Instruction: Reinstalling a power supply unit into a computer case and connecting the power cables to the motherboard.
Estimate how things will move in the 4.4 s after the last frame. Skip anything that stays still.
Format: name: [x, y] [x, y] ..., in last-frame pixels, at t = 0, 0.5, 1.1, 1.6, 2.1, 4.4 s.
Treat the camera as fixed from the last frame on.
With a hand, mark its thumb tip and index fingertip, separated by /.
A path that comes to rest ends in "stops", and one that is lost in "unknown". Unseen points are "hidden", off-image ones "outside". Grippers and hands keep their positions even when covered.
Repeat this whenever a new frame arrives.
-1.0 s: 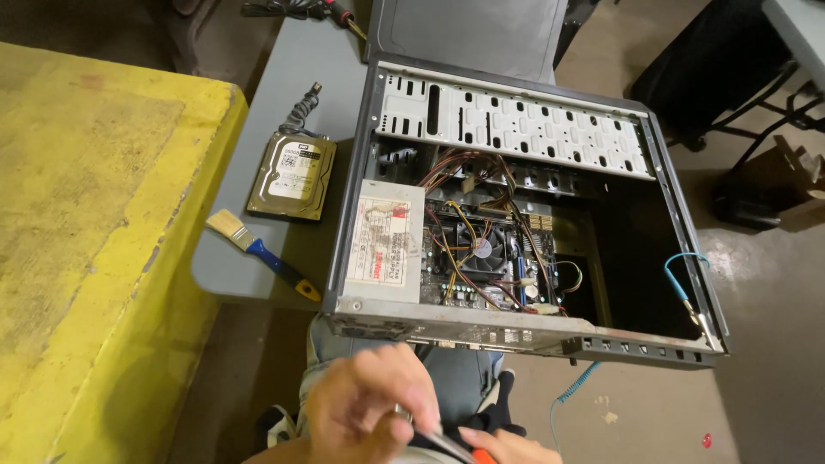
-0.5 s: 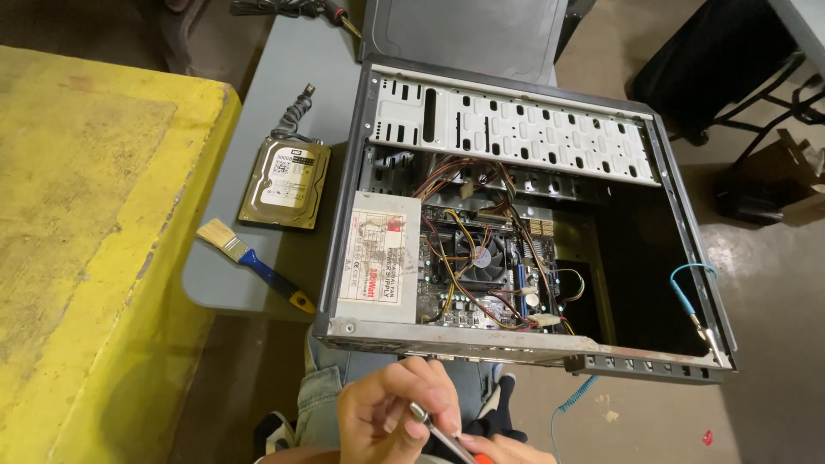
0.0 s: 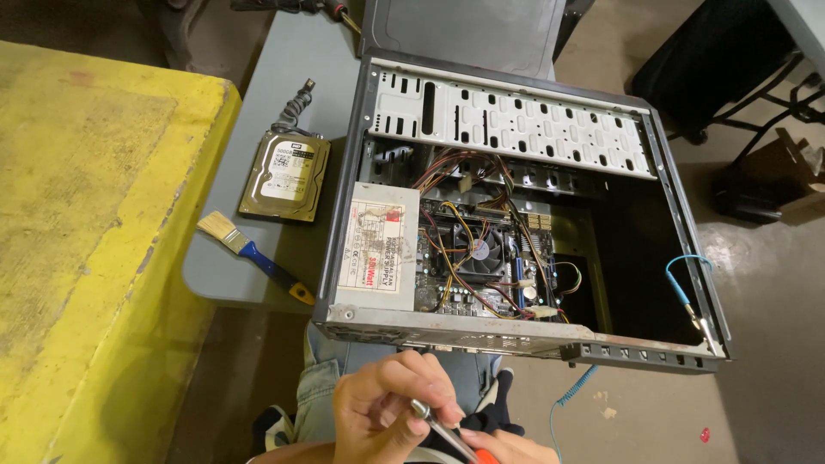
orange-handled screwdriver: [456, 441] [476, 437] [547, 413] [555, 417] [544, 414] hidden
left hand: [426, 420]/[438, 402] [466, 428]/[472, 411] [454, 364]/[456, 305] [403, 330]/[424, 283] [409, 332]/[413, 307] [451, 336]/[451, 311]
right hand: [477, 458]/[460, 434] [484, 460]/[469, 437] [507, 455]/[512, 411] stops

